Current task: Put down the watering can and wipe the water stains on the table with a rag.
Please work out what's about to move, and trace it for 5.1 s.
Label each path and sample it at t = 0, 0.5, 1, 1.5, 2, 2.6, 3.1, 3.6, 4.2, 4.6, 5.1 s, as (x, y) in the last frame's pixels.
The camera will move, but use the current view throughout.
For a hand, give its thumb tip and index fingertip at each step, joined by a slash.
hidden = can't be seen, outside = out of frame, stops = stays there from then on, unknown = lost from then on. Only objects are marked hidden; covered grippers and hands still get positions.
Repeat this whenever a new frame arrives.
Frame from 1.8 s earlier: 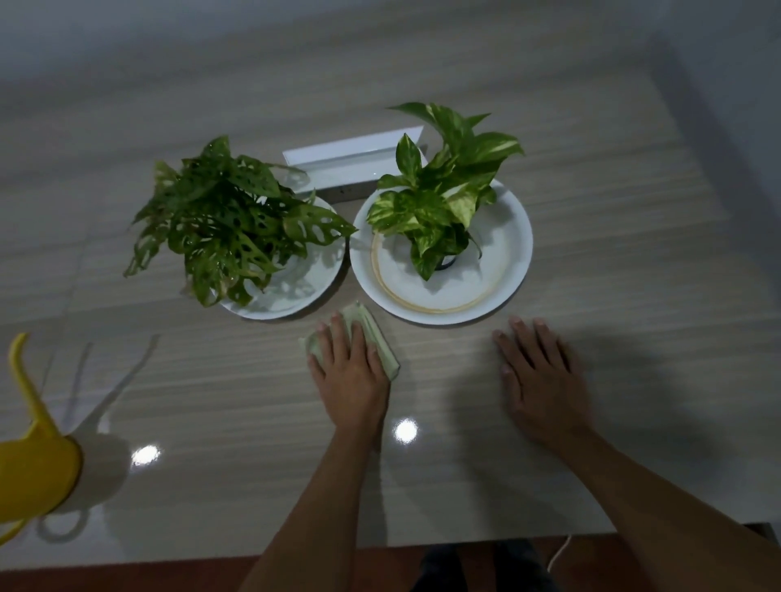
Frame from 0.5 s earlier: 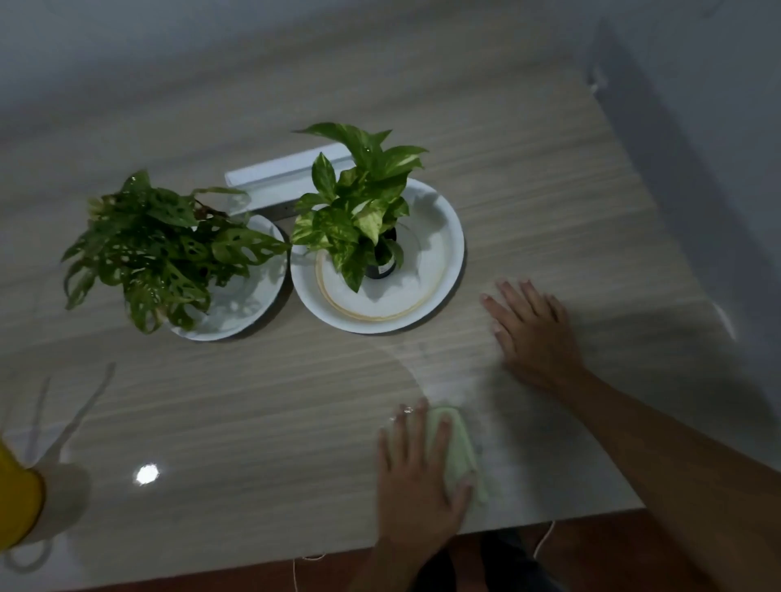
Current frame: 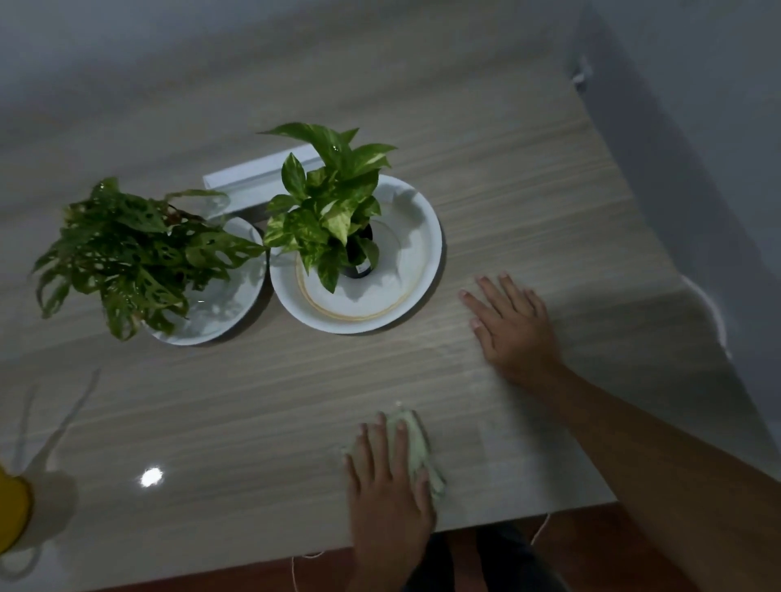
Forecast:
light green rag: (395, 456) (408, 376) (461, 403) (431, 381) (512, 359) (463, 348) (506, 336) (498, 287) (538, 313) (434, 345) (364, 365)
left hand: (419, 470)/(398, 426) (429, 400)/(396, 353) (485, 443)/(478, 392) (477, 415)/(445, 365) (531, 398)/(532, 342) (493, 382)/(483, 329) (539, 373)/(536, 317) (531, 320)/(523, 273) (575, 355)/(563, 295) (466, 372)/(442, 329) (397, 387)/(387, 346)
right hand: (480, 320)/(472, 292) (530, 281)/(528, 257) (529, 281)/(527, 254) (530, 279)/(527, 254) (554, 253)/(550, 231) (564, 215)/(557, 191) (560, 197)/(553, 173) (554, 150)/(543, 136) (540, 145)/(527, 129) (539, 144)/(526, 129) (487, 258)/(485, 232)

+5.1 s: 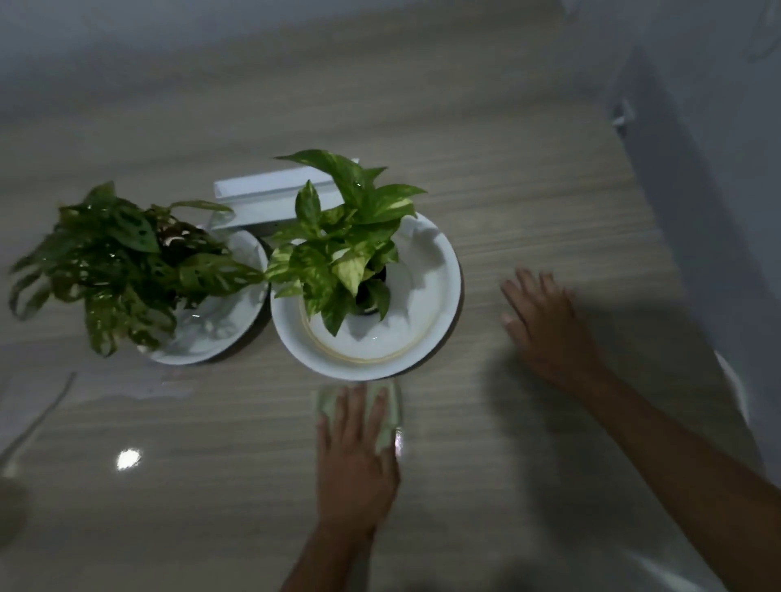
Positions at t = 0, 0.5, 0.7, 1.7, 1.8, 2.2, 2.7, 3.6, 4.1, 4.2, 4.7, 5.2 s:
light green rag: (359, 417) (231, 449) (322, 512) (259, 410) (251, 378) (244, 373) (117, 450) (40, 503) (75, 483) (145, 457) (238, 488) (265, 456)
left hand: (391, 449)/(386, 398) (267, 476)/(252, 427) (356, 558)/(350, 488) (292, 441)/(281, 391) (283, 404)/(269, 360) (268, 398)/(265, 354) (151, 475)/(136, 430) (83, 511)/(49, 476) (112, 513)/(101, 460) (169, 497)/(175, 436) (250, 549)/(265, 479) (217, 462)/(204, 449)
right hand: (508, 316)/(508, 286) (399, 424)/(407, 384) (384, 436)/(393, 392) (368, 441)/(380, 394) (351, 446)/(361, 398) (346, 447)/(353, 399) (345, 447)/(355, 401) (231, 448)/(248, 405) (225, 435)/(242, 393) (228, 434)/(241, 392) (268, 415)/(284, 381) (290, 440)/(333, 444)

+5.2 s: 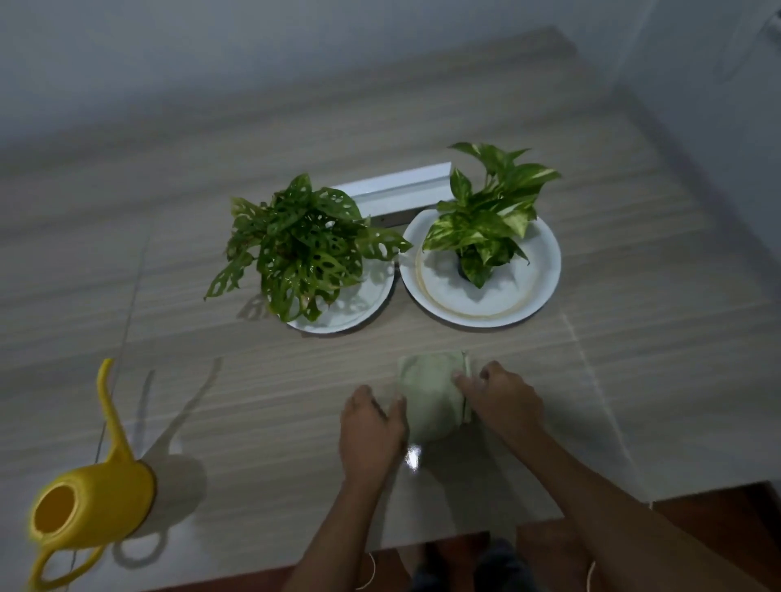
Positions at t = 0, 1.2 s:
light green rag: (433, 393) (207, 481)
left hand: (400, 398)/(374, 397) (184, 508)/(165, 516)
right hand: (457, 375)/(484, 380) (227, 490)/(242, 447)

